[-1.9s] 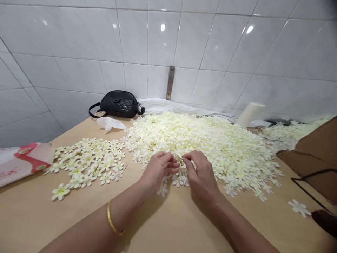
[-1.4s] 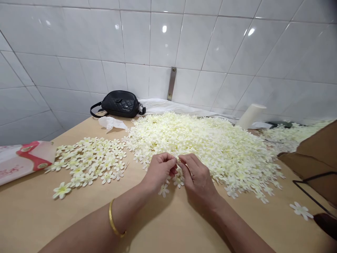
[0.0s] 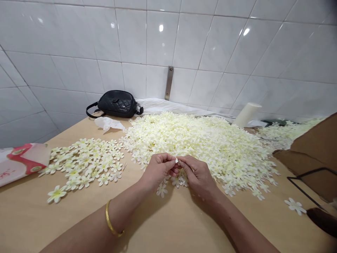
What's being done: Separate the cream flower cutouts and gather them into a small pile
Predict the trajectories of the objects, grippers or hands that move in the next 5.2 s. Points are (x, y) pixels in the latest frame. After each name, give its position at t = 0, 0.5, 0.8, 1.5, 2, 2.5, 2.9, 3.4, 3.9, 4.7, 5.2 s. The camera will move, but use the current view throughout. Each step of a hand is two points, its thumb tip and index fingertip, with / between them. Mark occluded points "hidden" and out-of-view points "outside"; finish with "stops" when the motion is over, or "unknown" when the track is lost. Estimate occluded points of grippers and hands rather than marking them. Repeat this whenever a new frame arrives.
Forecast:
right hand: (182, 163)/(173, 164) (183, 164)/(175, 162) (184, 166)/(178, 170) (183, 163)/(176, 167) (183, 162)/(175, 162) (184, 160)/(177, 160) (183, 162)/(178, 165) stops

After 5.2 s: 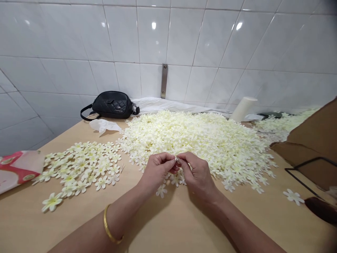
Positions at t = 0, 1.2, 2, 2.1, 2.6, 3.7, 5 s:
left hand: (180, 161)/(181, 163) (174, 157)/(175, 162) (172, 154)/(171, 160) (173, 155)/(172, 161) (176, 158)/(175, 161) (171, 157)/(171, 161) (175, 157)/(174, 155)
right hand: (182, 160)/(176, 163) (182, 151)/(183, 157) (195, 139)/(190, 136) (185, 150)/(179, 148) (179, 158)/(171, 157) (194, 140)/(196, 150) (180, 157)/(179, 161)

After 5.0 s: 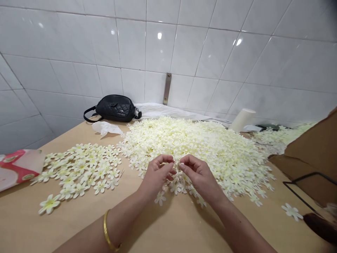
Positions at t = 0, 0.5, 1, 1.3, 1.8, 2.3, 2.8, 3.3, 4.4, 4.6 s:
small stack of cream flower cutouts: (176, 164) (179, 167) (174, 166) (174, 166) (176, 166) (176, 161) (175, 158) (175, 167) (179, 166) (178, 164)
left hand: (176, 164)/(175, 162) (180, 168)/(175, 172) (175, 160)/(171, 170) (175, 160)/(172, 171) (179, 167)/(176, 168) (177, 164)/(175, 167) (172, 157)/(173, 163) (176, 162)/(173, 166) (181, 170)/(173, 170) (181, 171)/(172, 173)
right hand: (180, 164)/(179, 168) (183, 163)/(182, 169) (180, 169)/(174, 169) (177, 169)/(171, 168) (181, 167)/(176, 168) (189, 155)/(187, 161) (182, 155)/(180, 159) (181, 163)/(176, 166) (181, 162)/(180, 166) (178, 163)/(177, 163)

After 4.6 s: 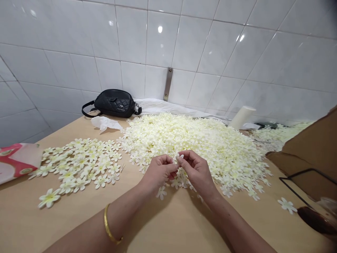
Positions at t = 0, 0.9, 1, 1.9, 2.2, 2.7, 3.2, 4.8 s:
small stack of cream flower cutouts: (180, 160) (178, 159) (173, 160) (170, 155) (173, 150) (180, 131) hidden hidden
left hand: (182, 166)/(174, 168) (178, 161)/(172, 162) (176, 160)/(170, 161) (173, 155)/(168, 158) (175, 150)/(169, 154) (180, 129)/(177, 131) (198, 159)/(193, 138) (177, 165)/(171, 161)
right hand: (180, 159)/(178, 158) (194, 143)/(195, 151) (191, 138)/(193, 142) (195, 157)/(187, 152) (199, 170)/(189, 163) (189, 179)/(178, 174) (209, 160)/(205, 152) unknown

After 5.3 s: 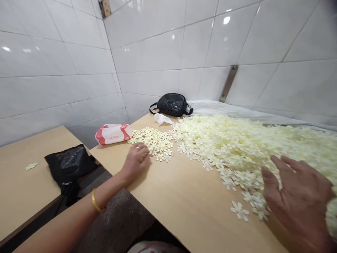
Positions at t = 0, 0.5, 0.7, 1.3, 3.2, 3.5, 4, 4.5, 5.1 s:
crumpled white tissue: (163, 119) (163, 119) (163, 119) (163, 119) (164, 104) (215, 170) (267, 190) (318, 229) (242, 184)
cream flower cutout: hidden hidden (150, 158) (208, 195) (269, 158) outside outside outside outside
left hand: (151, 155)/(152, 157) (139, 157)/(140, 154) (149, 165)/(154, 161) (211, 200)/(213, 195) (168, 108)/(168, 107) (213, 168)/(220, 169) (255, 185)/(257, 192) (303, 221)/(302, 226) (228, 181)/(236, 186)

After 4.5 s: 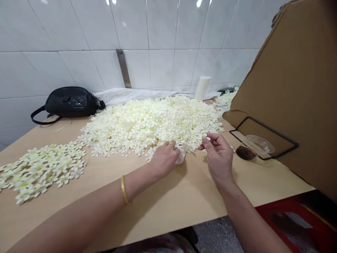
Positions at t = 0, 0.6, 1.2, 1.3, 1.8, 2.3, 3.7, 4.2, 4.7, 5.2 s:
crumpled white tissue: (180, 155) (144, 156) (132, 165) (142, 184) (119, 166) (115, 158) (61, 134) stops
cream flower cutout: (205, 137) (186, 157) (161, 169) (159, 170) (156, 166) (142, 161) (135, 174) (133, 178) (131, 177) (123, 188)
left hand: (173, 156)/(175, 158) (132, 162)/(142, 160) (119, 172)/(128, 170) (128, 183)/(136, 178) (103, 173)/(116, 171) (102, 165)/(109, 165) (112, 155)/(116, 151) (116, 173)/(123, 173) (125, 189)/(137, 181) (118, 211)/(130, 195)
right hand: (204, 138)/(205, 136) (184, 158)/(186, 156) (160, 172)/(162, 174) (160, 173)/(161, 174) (156, 169)/(158, 168) (141, 165)/(144, 164) (138, 176)/(138, 179) (140, 167)/(135, 169) (188, 168)/(188, 166) (151, 187)/(141, 181)

